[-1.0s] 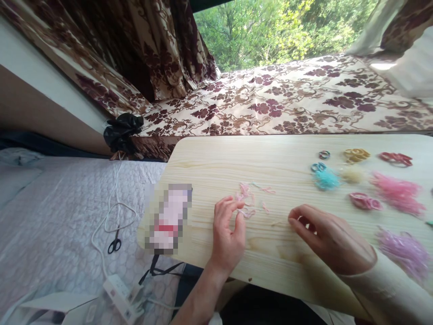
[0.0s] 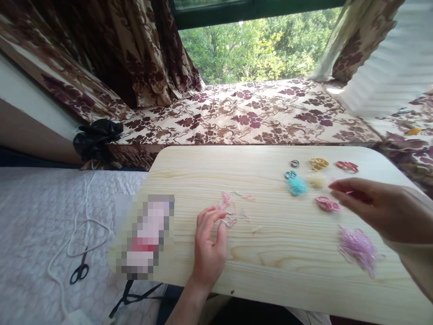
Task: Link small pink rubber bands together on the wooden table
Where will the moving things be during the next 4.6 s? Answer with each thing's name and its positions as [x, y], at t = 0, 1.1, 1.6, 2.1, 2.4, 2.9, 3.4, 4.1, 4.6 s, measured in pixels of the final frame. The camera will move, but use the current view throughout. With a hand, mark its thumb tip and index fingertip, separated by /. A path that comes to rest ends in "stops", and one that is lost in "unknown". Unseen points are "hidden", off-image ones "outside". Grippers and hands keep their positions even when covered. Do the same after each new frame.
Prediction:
pale yellow rubber band: [256, 229] [320, 207] [324, 175] hidden hidden hidden hidden hidden hidden
left hand: [220, 222]/[228, 216] [221, 222]/[228, 216] [220, 222]/[227, 215] [221, 222]/[228, 216] [220, 222]/[228, 215] [217, 221]/[223, 212] [214, 220]/[220, 211] [213, 221]/[219, 211] [214, 233]/[224, 218]

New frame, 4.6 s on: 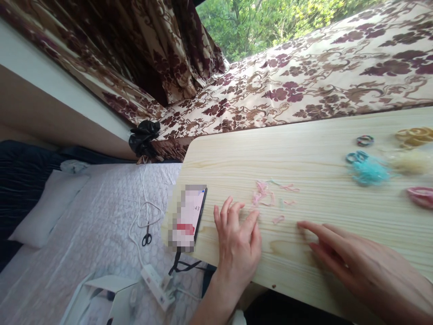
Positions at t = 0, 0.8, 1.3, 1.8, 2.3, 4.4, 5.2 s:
translucent pale rubber band: hidden [260, 230] [256, 225] [280, 232] [346, 250] hidden hidden
left hand: [249, 224]/[259, 210] [248, 223]/[256, 221] [249, 221]/[255, 227] [269, 232]/[281, 237] [325, 244]/[338, 255] [245, 219]/[252, 215] [265, 231]/[276, 218]
right hand: [314, 237]/[296, 226] [312, 235]/[294, 224] [314, 233]/[296, 223] [325, 237]/[309, 231] [381, 255]/[364, 262] unknown

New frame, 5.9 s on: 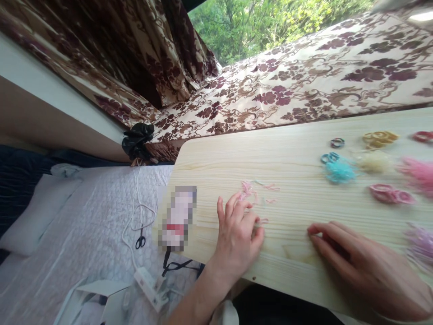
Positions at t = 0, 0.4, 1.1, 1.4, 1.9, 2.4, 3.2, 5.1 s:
small lilac rubber band: [263, 221] [265, 223] [320, 243] [341, 248] [351, 250] outside hidden hidden
left hand: [255, 223]/[260, 223] [256, 218]/[261, 225] [300, 235]/[312, 245] [321, 239]/[335, 250] [323, 240]/[340, 246] [306, 236]/[319, 237] [290, 228]/[300, 227] [233, 212]/[240, 209]
right hand: [314, 233]/[309, 236] [318, 234]/[311, 236] [342, 248]/[328, 239] [358, 255]/[345, 249] [376, 256]/[362, 256] outside [345, 244]/[332, 246] [310, 233]/[309, 234]

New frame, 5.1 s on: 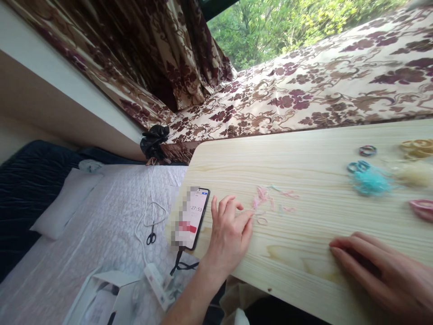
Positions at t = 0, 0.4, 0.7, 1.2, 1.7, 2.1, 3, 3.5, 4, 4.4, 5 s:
small teal rubber band: [279, 209] [279, 209] [279, 209] [281, 212] [290, 226] [314, 233] [336, 232] [380, 187] hidden hidden hidden
left hand: [248, 217]/[256, 214] [271, 218]/[274, 221] [281, 213]/[280, 214] [274, 209]/[279, 213] [283, 227]/[292, 238] [303, 230]/[313, 241] [303, 226]/[316, 230] [270, 214]/[279, 215] [263, 209]/[270, 209] [257, 201]/[262, 202] [284, 210]/[288, 214]
right hand: [335, 248]/[333, 250] [333, 248]/[330, 255] [336, 248]/[331, 254] [338, 247]/[332, 255] [338, 247]/[329, 254] [346, 245]/[327, 238] [349, 233]/[338, 238] [389, 187]/[383, 189] [360, 195]/[354, 192] [305, 219]/[298, 221] [305, 221]/[297, 221]

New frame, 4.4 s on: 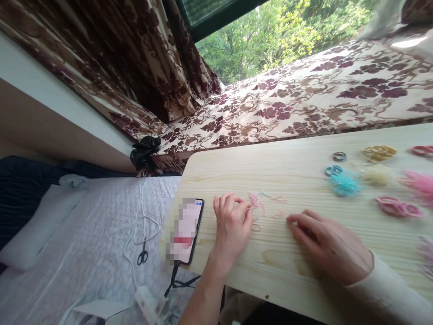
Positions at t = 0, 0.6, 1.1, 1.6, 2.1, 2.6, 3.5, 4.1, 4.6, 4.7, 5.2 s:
small pink rubber band: [279, 215] [279, 215] [287, 217] [289, 222] [295, 227] [303, 229] [427, 244] outside hidden hidden hidden
left hand: [249, 208]/[254, 208] [274, 215]/[278, 218] [277, 219]/[282, 224] [280, 223]/[285, 230] [282, 226]/[289, 234] [287, 231]/[293, 224] [278, 223]/[283, 231] [277, 225]/[283, 226] [260, 218]/[267, 221] [255, 219]/[262, 222] [242, 224]/[248, 227]
right hand: [292, 221]/[287, 225] [293, 223]/[286, 224] [298, 223]/[288, 219] [302, 230]/[292, 226] [303, 230]/[294, 226] [304, 229]/[301, 236] outside/[426, 251] outside [389, 258]/[383, 255] [340, 255]/[335, 258] [290, 238]/[287, 244]

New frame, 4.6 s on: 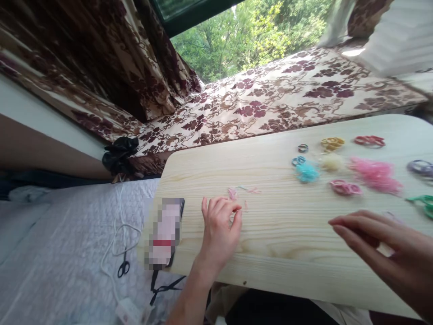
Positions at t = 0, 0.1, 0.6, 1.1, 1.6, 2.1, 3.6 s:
small mauve rubber band: hidden hidden [233, 219] [233, 219] [234, 218] [234, 221] [324, 239]
left hand: [237, 210]/[242, 212] [233, 211]/[239, 213] [221, 218]/[227, 220] [227, 221]/[231, 222] [227, 219]/[231, 225] [230, 223]/[234, 228] [245, 223]/[252, 226]
right hand: [335, 229]/[333, 228] [300, 232]/[298, 236] [263, 224]/[262, 230] [263, 226]/[262, 232] [264, 226]/[261, 230] [265, 224]/[262, 229] [334, 238]/[329, 247]

